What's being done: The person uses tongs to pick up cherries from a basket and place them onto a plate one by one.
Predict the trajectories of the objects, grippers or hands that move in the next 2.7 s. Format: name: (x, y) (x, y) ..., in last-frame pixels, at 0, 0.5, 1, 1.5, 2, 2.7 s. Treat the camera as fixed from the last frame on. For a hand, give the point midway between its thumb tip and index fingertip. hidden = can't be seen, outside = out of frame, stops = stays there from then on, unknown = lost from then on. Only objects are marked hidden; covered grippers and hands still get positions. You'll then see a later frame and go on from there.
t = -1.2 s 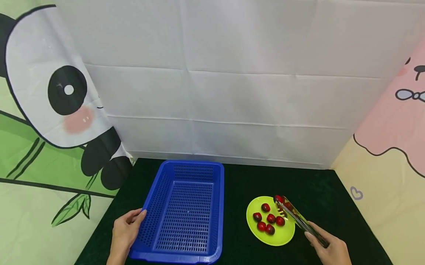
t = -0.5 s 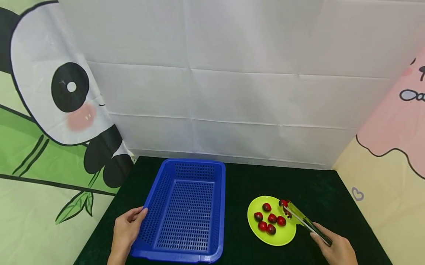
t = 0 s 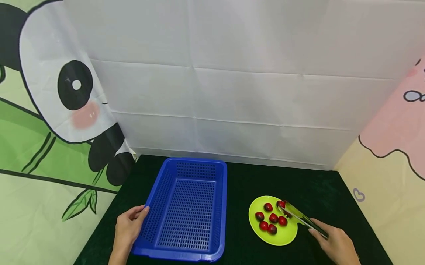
metal tongs: (303, 219) (301, 219) (309, 219) (315, 216) (322, 216) (323, 218)
right hand: (302, 225) (301, 224) (307, 224) (312, 219) (319, 218) (320, 223)

